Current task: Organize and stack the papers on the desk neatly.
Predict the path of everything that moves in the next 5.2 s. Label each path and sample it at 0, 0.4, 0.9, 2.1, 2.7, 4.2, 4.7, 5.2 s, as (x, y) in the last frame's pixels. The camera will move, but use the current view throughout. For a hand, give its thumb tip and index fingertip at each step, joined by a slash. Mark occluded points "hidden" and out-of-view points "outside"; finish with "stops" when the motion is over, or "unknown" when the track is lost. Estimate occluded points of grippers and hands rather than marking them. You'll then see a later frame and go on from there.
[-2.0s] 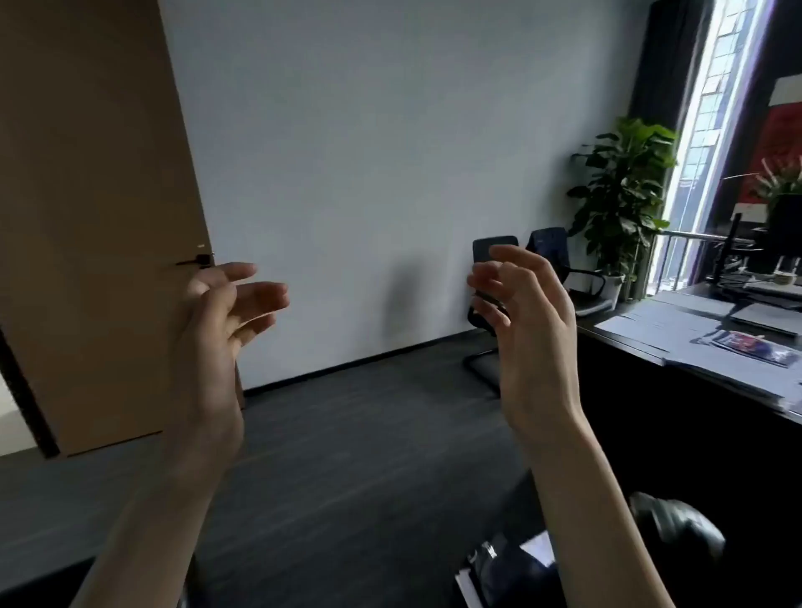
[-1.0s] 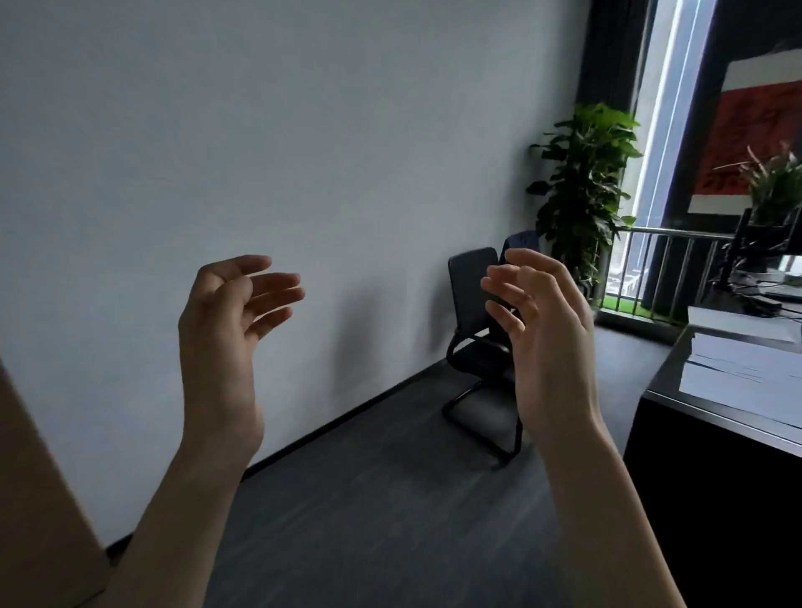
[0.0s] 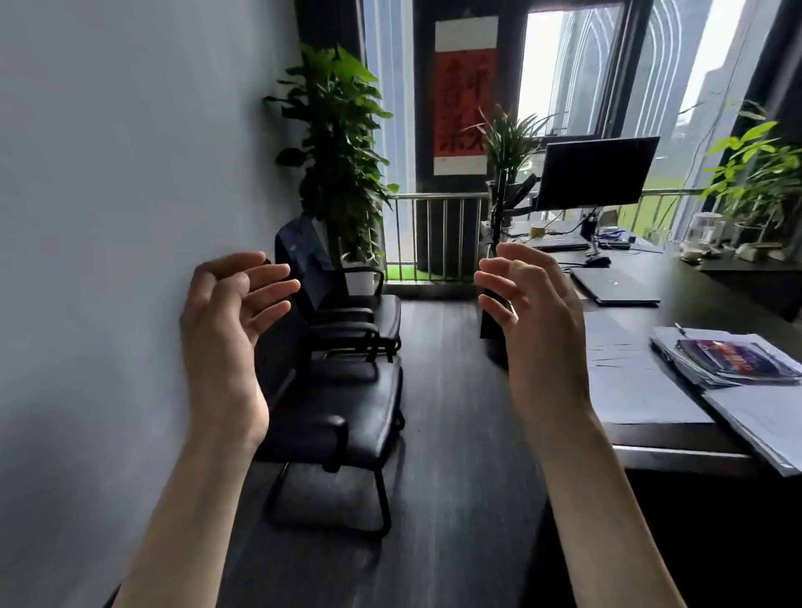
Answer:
stack of printed white papers: (609, 341) (609, 341) (609, 341) (609, 341) (577, 338) (576, 343) (573, 342) (578, 351)
single printed white sheet: (642, 392) (642, 392) (642, 392) (642, 392) (642, 392) (642, 392) (604, 390) (608, 372)
left hand: (243, 281)/(267, 260) (370, 198)/(383, 187) (508, 207)/(516, 201) (581, 297)/(586, 302) (582, 317)/(586, 323) (576, 324)/(576, 323) (575, 324)/(575, 322) (579, 329)/(580, 331)
right hand: (505, 264)/(494, 245) (502, 214)/(498, 201) (614, 227)/(607, 215) (617, 335)/(625, 346) (601, 340)/(605, 335) (614, 357)/(630, 367) (611, 389)/(637, 410) (610, 373)/(616, 373)

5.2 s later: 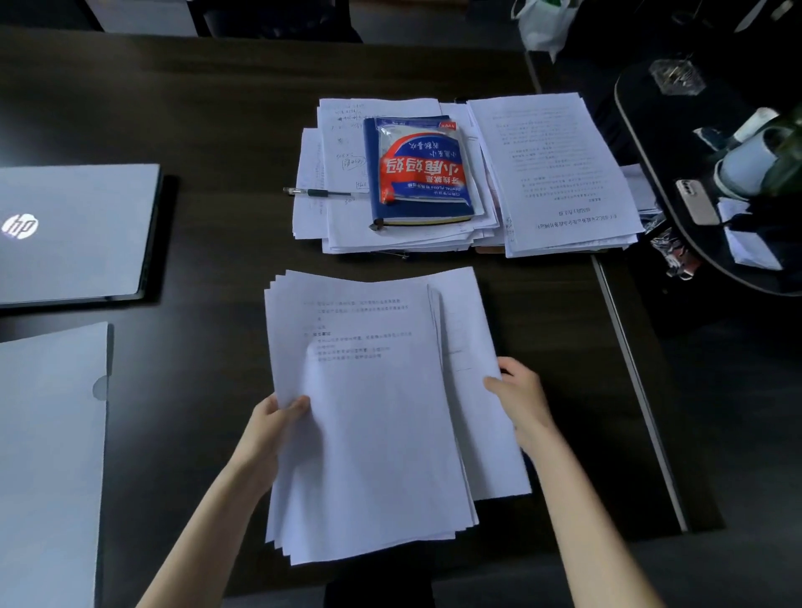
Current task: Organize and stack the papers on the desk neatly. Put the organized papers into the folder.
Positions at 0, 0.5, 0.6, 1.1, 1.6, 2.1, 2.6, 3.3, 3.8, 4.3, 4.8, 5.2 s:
stack of printed white papers: (370, 414) (378, 402) (379, 398) (385, 285) (400, 303) (389, 364) (368, 383) (348, 390) (369, 392) (368, 393) (318, 376) (240, 394)
left hand: (310, 400)/(315, 397) (314, 390)/(316, 387) (309, 383)/(303, 372) (292, 324)/(310, 357) (304, 346)/(313, 327) (308, 376)/(317, 376) (379, 380)/(387, 371) (363, 378)/(384, 393) (344, 377)/(359, 395) (356, 391)/(375, 387) (235, 399)/(231, 422) (128, 406)/(139, 434)
right hand: (486, 382)/(476, 368) (430, 385)/(422, 360) (430, 379)/(422, 351) (458, 336)/(473, 297) (453, 357)/(459, 325) (444, 374)/(448, 359) (437, 365)/(422, 376) (381, 391)/(395, 365) (456, 372)/(431, 378) (425, 387)/(411, 370) (388, 374)/(373, 351) (322, 384)/(308, 358)

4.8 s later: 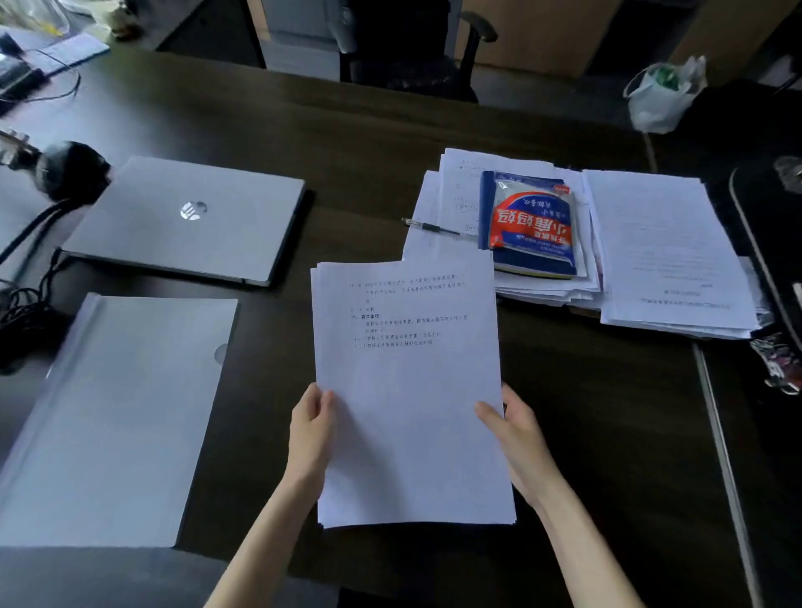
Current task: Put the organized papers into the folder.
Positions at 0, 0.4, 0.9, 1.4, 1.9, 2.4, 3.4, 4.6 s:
stack of printed white papers: (411, 391) (347, 389) (313, 401) (325, 418) (250, 422) (187, 407) (146, 403) (171, 393)
translucent plastic folder: (119, 420) (119, 420) (173, 415) (186, 410) (157, 404) (165, 409) (188, 410) (238, 400)
left hand: (332, 392)/(328, 411) (251, 374)/(255, 400) (223, 411)/(186, 361) (221, 419)/(204, 361) (109, 382)/(135, 349) (119, 383)/(129, 341) (166, 397)/(181, 404) (98, 349)/(113, 349)
right hand: (472, 407)/(462, 381) (410, 399)/(402, 372) (351, 425)/(363, 396) (359, 451)/(374, 422) (294, 438)/(300, 409) (221, 415)/(227, 393) (211, 384)/(220, 386) (235, 406)/(248, 386)

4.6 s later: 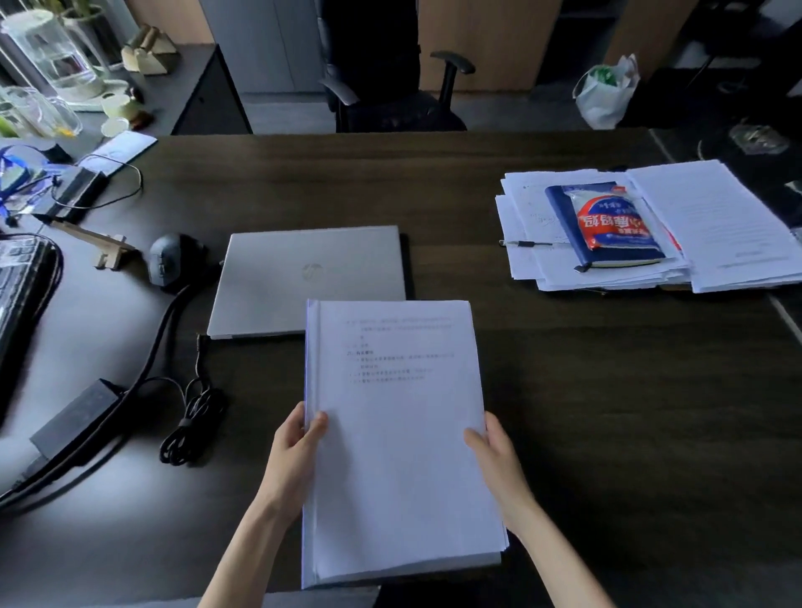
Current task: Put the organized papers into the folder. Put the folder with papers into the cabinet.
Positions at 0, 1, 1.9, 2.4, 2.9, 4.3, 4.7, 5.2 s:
stack of printed white papers: (401, 436) outside outside outside outside outside outside outside
translucent plastic folder: (396, 439) outside outside outside outside outside outside outside
left hand: (327, 413)/(340, 409) outside outside outside outside outside outside outside
right hand: (460, 433)/(455, 414) outside outside outside outside outside outside outside

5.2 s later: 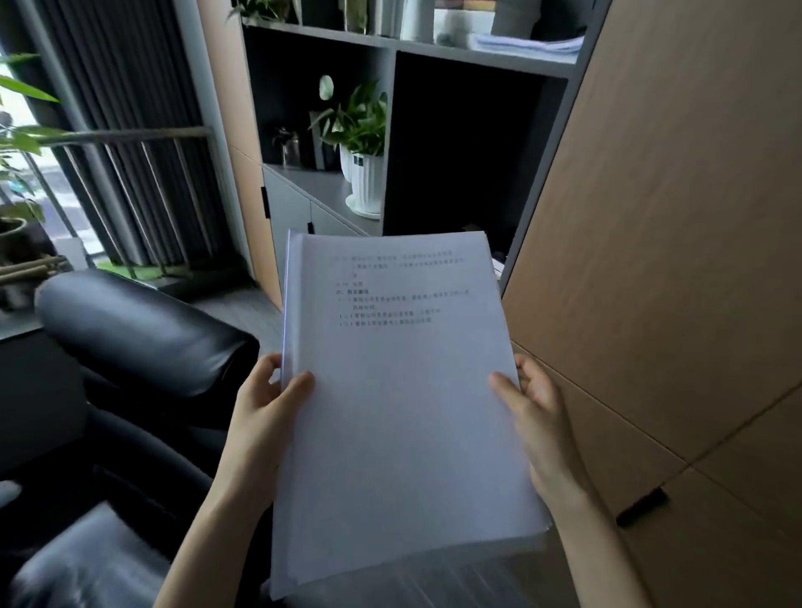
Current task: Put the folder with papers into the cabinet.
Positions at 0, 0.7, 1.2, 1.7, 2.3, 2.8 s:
stack of printed white papers: (403, 401) (374, 218) (398, 194) (419, 184) (436, 179) (440, 176)
translucent plastic folder: (400, 405) (372, 220) (396, 195) (418, 185) (434, 180) (439, 177)
left hand: (319, 373)/(316, 367) (333, 207)/(336, 208) (372, 187)/(376, 188) (400, 187)/(399, 191) (418, 183)/(419, 184) (423, 184)/(418, 185)
right hand: (481, 375)/(481, 369) (416, 222)/(415, 214) (431, 204)/(433, 199) (442, 195)/(449, 190) (453, 185)/(461, 181) (456, 189)/(465, 186)

